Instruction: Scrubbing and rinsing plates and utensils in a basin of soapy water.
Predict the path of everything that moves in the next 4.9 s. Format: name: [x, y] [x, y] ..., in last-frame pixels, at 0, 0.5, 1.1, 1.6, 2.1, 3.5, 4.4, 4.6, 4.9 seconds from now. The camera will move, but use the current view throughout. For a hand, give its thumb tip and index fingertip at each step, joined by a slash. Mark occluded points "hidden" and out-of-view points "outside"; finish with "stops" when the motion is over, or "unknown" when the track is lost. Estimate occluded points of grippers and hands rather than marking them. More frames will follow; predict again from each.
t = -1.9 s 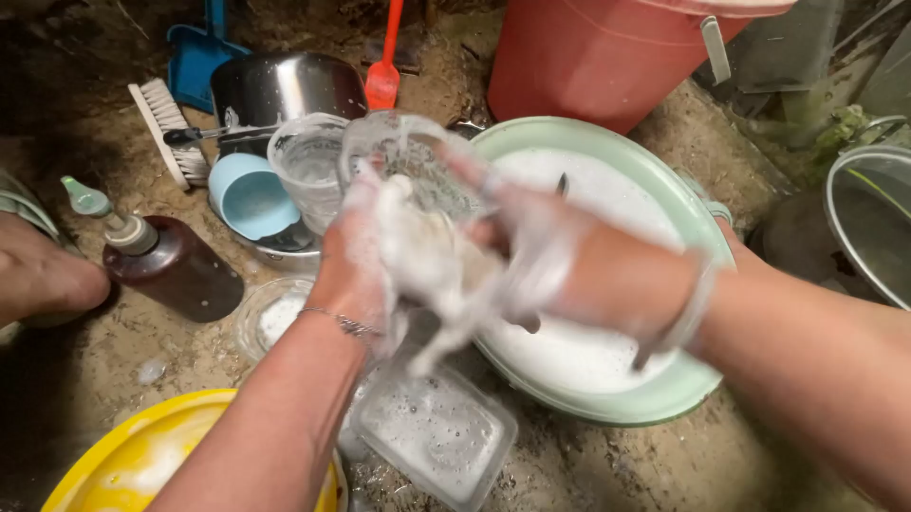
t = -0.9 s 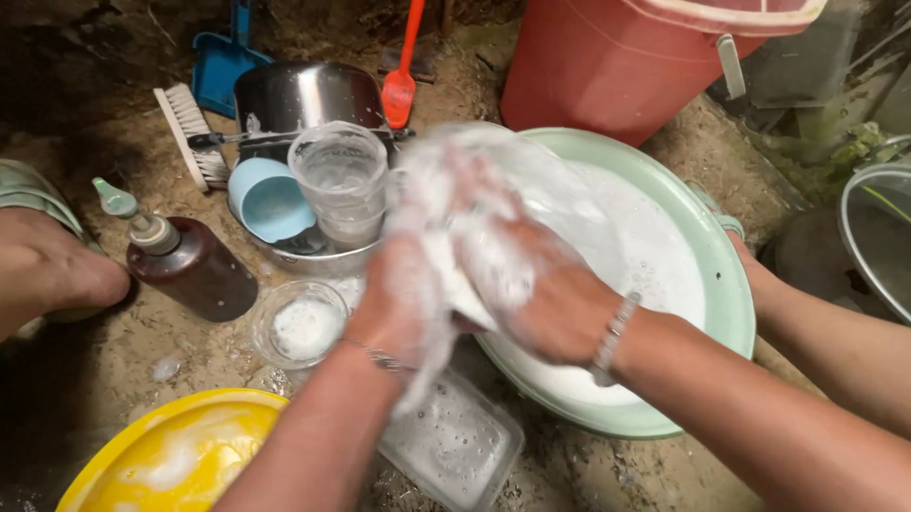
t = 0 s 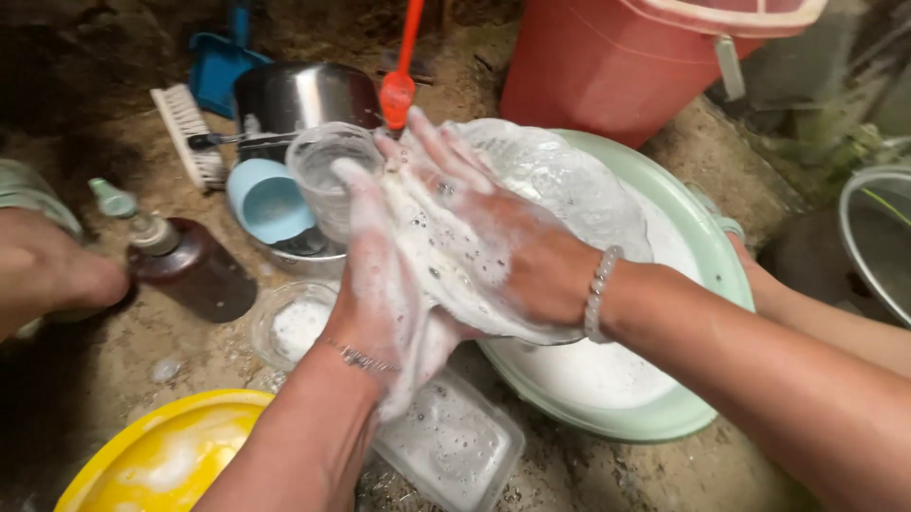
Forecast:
scalloped clear glass bowl: [527, 220] [507, 221] [440, 223] [478, 134] [489, 155] [490, 148] [478, 140] [478, 219] [470, 224]
soapy beige dishcloth: [434, 256] [436, 257] [528, 276] [483, 297] [538, 325] [566, 299] [644, 138] [597, 251] [508, 268]
left hand: [321, 156]/[437, 149] [394, 182]/[453, 170] [323, 181]/[395, 176] [413, 209]/[378, 219] [411, 196]/[378, 166] [414, 185]/[378, 162] [352, 141]/[420, 161] [343, 149]/[427, 177] [411, 151]/[465, 158]
right hand: [434, 279]/[390, 181] [474, 268]/[440, 214] [545, 299]/[530, 247] [485, 229]/[480, 225] [521, 224]/[507, 230] [540, 206]/[524, 207] [537, 168]/[545, 132] [543, 208]/[537, 217] [463, 347]/[464, 248]

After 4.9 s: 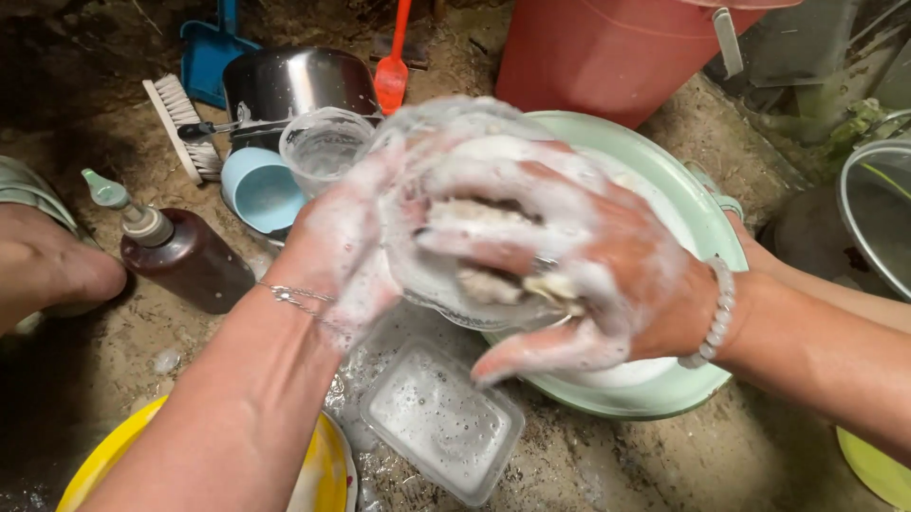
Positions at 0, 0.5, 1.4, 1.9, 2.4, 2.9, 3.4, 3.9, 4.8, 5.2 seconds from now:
scalloped clear glass bowl: [463, 213] [495, 235] [493, 208] [496, 224] [418, 153] [425, 167] [269, 426] [274, 469] [221, 488] [221, 488]
soapy beige dishcloth: [498, 256] [486, 136] [513, 124] [489, 128] [426, 161] [569, 173] outside outside [430, 436] [435, 433]
left hand: [398, 138]/[455, 145] [435, 156]/[470, 142] [432, 128]/[461, 124] [448, 130]/[476, 134] [377, 110]/[419, 102] [277, 104]/[325, 135] [163, 424]/[175, 396] [173, 502]/[182, 485] [347, 406]/[320, 411] [371, 460]/[374, 416]
right hand: [455, 339]/[452, 236] [422, 131]/[456, 97] [496, 68]/[488, 79] [461, 76]/[450, 59] [422, 164]/[416, 119] [511, 92]/[491, 153] outside outside [419, 459]/[413, 393] [418, 469]/[413, 447]

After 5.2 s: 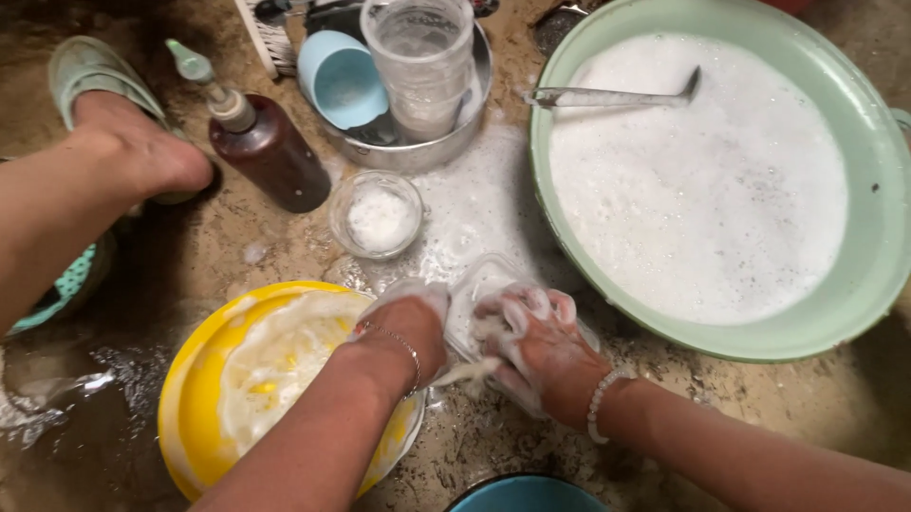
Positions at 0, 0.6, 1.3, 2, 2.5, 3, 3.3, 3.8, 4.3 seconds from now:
soapy beige dishcloth: [498, 348] [513, 365] [581, 319] [581, 319] [581, 319] [522, 319] [500, 327] [507, 333] [702, 103]
white scalloped plate: hidden hidden hidden [715, 190] [734, 123] [650, 11] [535, 21] [506, 17] outside
left hand: [437, 363]/[441, 322] [504, 271]/[519, 250] [610, 238]/[595, 234] [617, 217]/[606, 211] [662, 124]/[652, 97] [579, 1]/outside [462, 39]/outside [445, 35]/outside outside
right hand: [482, 378]/[478, 357] [526, 376]/[496, 364] [718, 251]/[773, 207] [728, 176]/[765, 168] [801, 83]/[809, 75] [558, 334]/[526, 303] [563, 323]/[494, 292] [533, 343]/[502, 313] [717, 55]/[668, 62]

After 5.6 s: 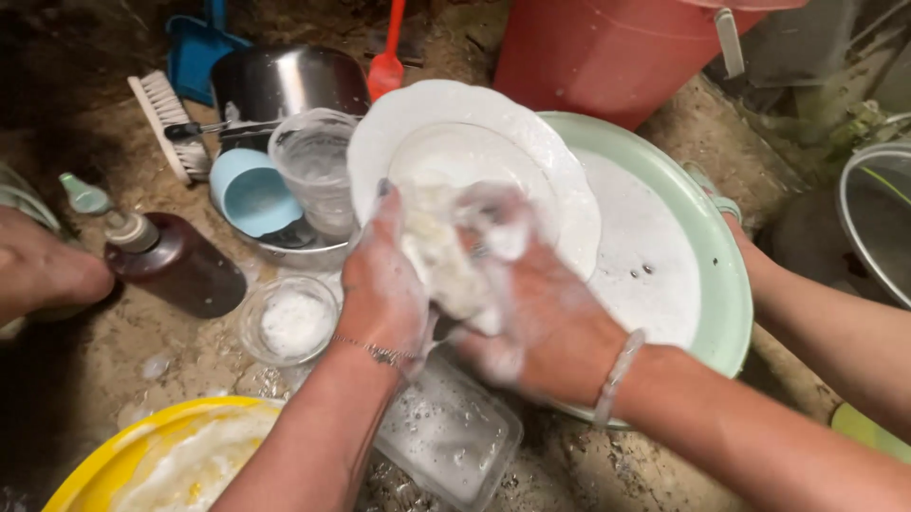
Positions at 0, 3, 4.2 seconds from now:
soapy beige dishcloth: [448, 256] outside [538, 162]
white scalloped plate: [473, 196] outside [549, 190]
left hand: [388, 187]/[429, 177] outside [433, 144]/[481, 154]
right hand: [483, 324]/[466, 251] outside [531, 225]/[501, 159]

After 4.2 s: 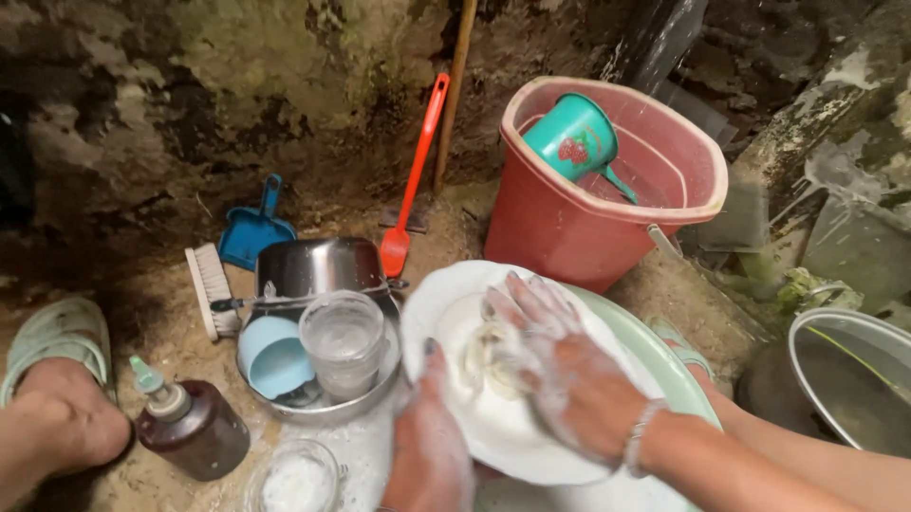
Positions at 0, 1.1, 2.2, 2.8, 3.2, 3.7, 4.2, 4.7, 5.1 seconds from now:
soapy beige dishcloth: [498, 358] [504, 379] [547, 320] [521, 291] [511, 289] [514, 278] stops
white scalloped plate: [512, 370] [477, 369] [515, 306] [505, 281] [496, 282] [501, 270] stops
left hand: [419, 339]/[458, 337] [387, 341]/[436, 339] [433, 281]/[472, 290] [429, 244]/[448, 247] [426, 256]/[445, 257] [430, 245]/[450, 248] [427, 254]/[445, 251] [433, 256]/[450, 255] [427, 249]/[447, 250]
right hand: [498, 405]/[472, 349] [523, 412]/[473, 349] [534, 352]/[509, 305] [513, 252]/[489, 229] [501, 282]/[479, 263] [490, 290]/[467, 273] [487, 291]/[463, 273] [486, 287]/[461, 268] [480, 289]/[455, 269]

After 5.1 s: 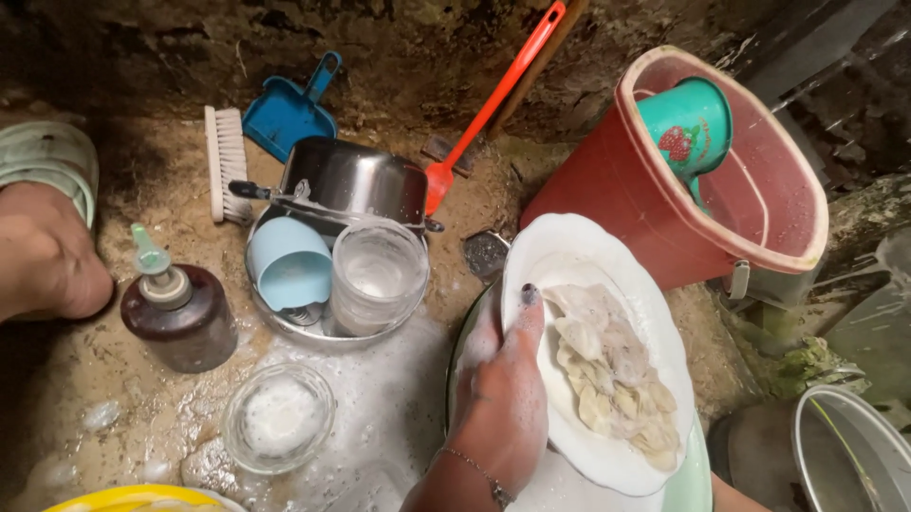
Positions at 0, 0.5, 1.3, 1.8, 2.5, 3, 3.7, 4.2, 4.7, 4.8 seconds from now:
soapy beige dishcloth: [612, 370] [608, 358] [598, 380] [598, 496] [512, 465] outside outside outside outside outside
white scalloped plate: [598, 353] [593, 340] [581, 359] [579, 450] outside [529, 488] [516, 484] outside [486, 500] [508, 508]
left hand: [526, 291]/[537, 282] [528, 279]/[536, 273] [509, 313]/[514, 294] [507, 401]/[524, 368] [479, 466]/[496, 461] [464, 467]/[480, 448] [435, 461]/[479, 431] [417, 489]/[472, 445] [397, 465]/[446, 427] [423, 475]/[473, 443]
right hand: [529, 302]/[507, 266] [532, 301]/[508, 266] [576, 323]/[539, 247] outside/[558, 503] outside/[521, 474] outside outside outside outside outside/[494, 508]

